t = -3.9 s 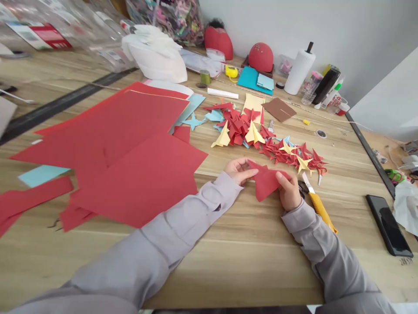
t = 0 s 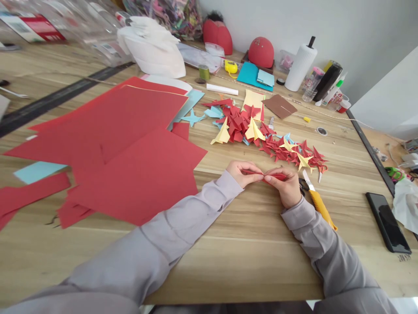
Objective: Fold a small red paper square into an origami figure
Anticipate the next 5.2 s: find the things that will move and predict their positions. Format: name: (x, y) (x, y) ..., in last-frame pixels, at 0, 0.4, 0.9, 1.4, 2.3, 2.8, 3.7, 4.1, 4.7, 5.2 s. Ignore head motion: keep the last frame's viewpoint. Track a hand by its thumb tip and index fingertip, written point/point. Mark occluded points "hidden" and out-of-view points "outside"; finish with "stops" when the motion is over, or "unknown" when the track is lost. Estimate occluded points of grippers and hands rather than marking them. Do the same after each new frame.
left hand: (266, 177)/(263, 176) (267, 178)/(261, 178) (267, 181)/(258, 180) (267, 179)/(260, 178) (267, 170)/(262, 171) (264, 166)/(259, 168) (260, 162)/(257, 162) (260, 163)/(257, 162) (261, 164)/(259, 163) (265, 171)/(260, 170)
right hand: (264, 178)/(266, 176) (268, 174)/(266, 175) (263, 179)/(264, 178) (262, 181)/(264, 178) (267, 176)/(269, 174) (267, 174)/(270, 173) (266, 175)/(267, 170) (267, 173)/(268, 169) (270, 171)/(270, 169) (267, 174)/(268, 171)

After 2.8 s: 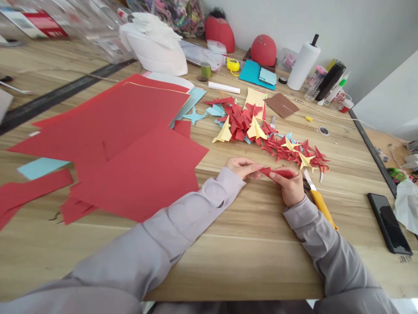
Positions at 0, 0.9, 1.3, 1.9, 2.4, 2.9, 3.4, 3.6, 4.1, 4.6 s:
left hand: (266, 165)/(261, 167) (262, 161)/(258, 161) (262, 162)/(259, 161) (263, 163)/(261, 162) (267, 170)/(262, 169) (267, 170)/(262, 167) (262, 160)/(261, 165) (267, 167)/(263, 164) (268, 173)/(268, 175) (270, 176)/(267, 174)

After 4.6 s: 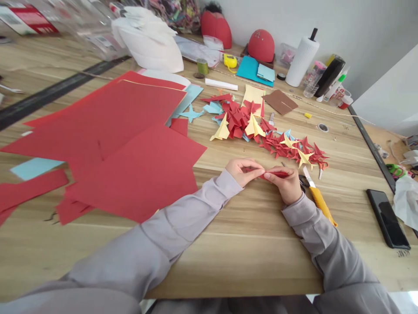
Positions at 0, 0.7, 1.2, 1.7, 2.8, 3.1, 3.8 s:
left hand: (269, 173)/(266, 172) (268, 173)/(263, 169) (268, 169)/(262, 163) (267, 169)/(260, 165) stops
right hand: (263, 176)/(264, 174) (280, 162)/(265, 170) (271, 166)/(263, 172) (268, 169)/(261, 171) (263, 173)/(260, 173) stops

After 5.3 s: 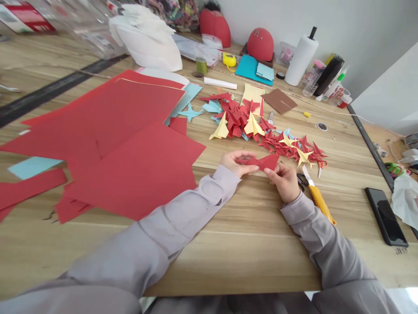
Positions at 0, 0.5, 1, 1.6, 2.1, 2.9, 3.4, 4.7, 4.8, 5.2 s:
small folded red paper: (266, 162) (267, 165) (269, 162) (274, 169) (276, 168) (274, 169) (268, 159) (272, 173) stops
left hand: (261, 167)/(256, 156) (264, 170)/(258, 156) (263, 170)/(257, 154) (266, 173)/(260, 163) (264, 166)/(260, 161) (266, 169)/(262, 165) (259, 161)/(253, 157) (266, 174)/(264, 176) stops
right hand: (263, 170)/(274, 178) (261, 173)/(262, 171) (266, 169)/(270, 172) (261, 174)/(264, 179) (264, 170)/(266, 177) (262, 173)/(265, 176) (272, 163)/(278, 174) (264, 171)/(266, 176) (267, 168)/(265, 175) (275, 162)/(265, 172)

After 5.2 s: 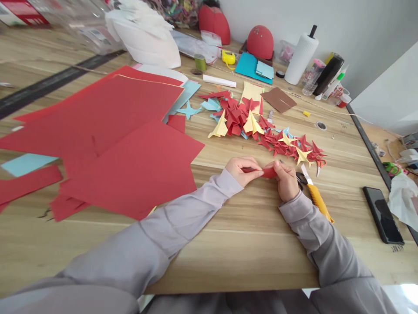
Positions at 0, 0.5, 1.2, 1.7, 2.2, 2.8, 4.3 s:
small folded red paper: (269, 172) (266, 160) (273, 158) (278, 164) (275, 163) (268, 165) (270, 171)
left hand: (265, 172)/(263, 174) (264, 165)/(260, 159) (263, 163)/(260, 161) (264, 166)/(264, 167) (265, 172)/(266, 161) (260, 170)/(259, 168) (262, 175)/(261, 171)
right hand: (274, 161)/(264, 171) (266, 165)/(263, 171) (271, 162)/(272, 165) (268, 165)/(269, 171) (268, 165)/(269, 172) (261, 173)/(267, 169) (261, 175)/(262, 171)

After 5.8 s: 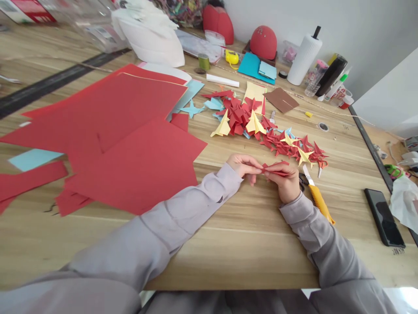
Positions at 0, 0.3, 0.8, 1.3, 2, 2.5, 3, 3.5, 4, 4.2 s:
left hand: (267, 172)/(262, 169) (267, 172)/(263, 167) (267, 169)/(261, 166) (262, 167)/(265, 162) (260, 164)/(265, 161) (263, 165)/(265, 159) (262, 165)/(265, 162) (270, 171)/(268, 165) (268, 173)/(264, 170) (269, 172)/(265, 168)
right hand: (264, 173)/(266, 171) (265, 171)/(266, 167) (266, 170)/(266, 166) (270, 168)/(270, 163) (270, 167)/(270, 164) (269, 168)/(271, 164) (269, 168)/(270, 164) (267, 169)/(268, 166) (265, 173)/(267, 170) (266, 172)/(269, 170)

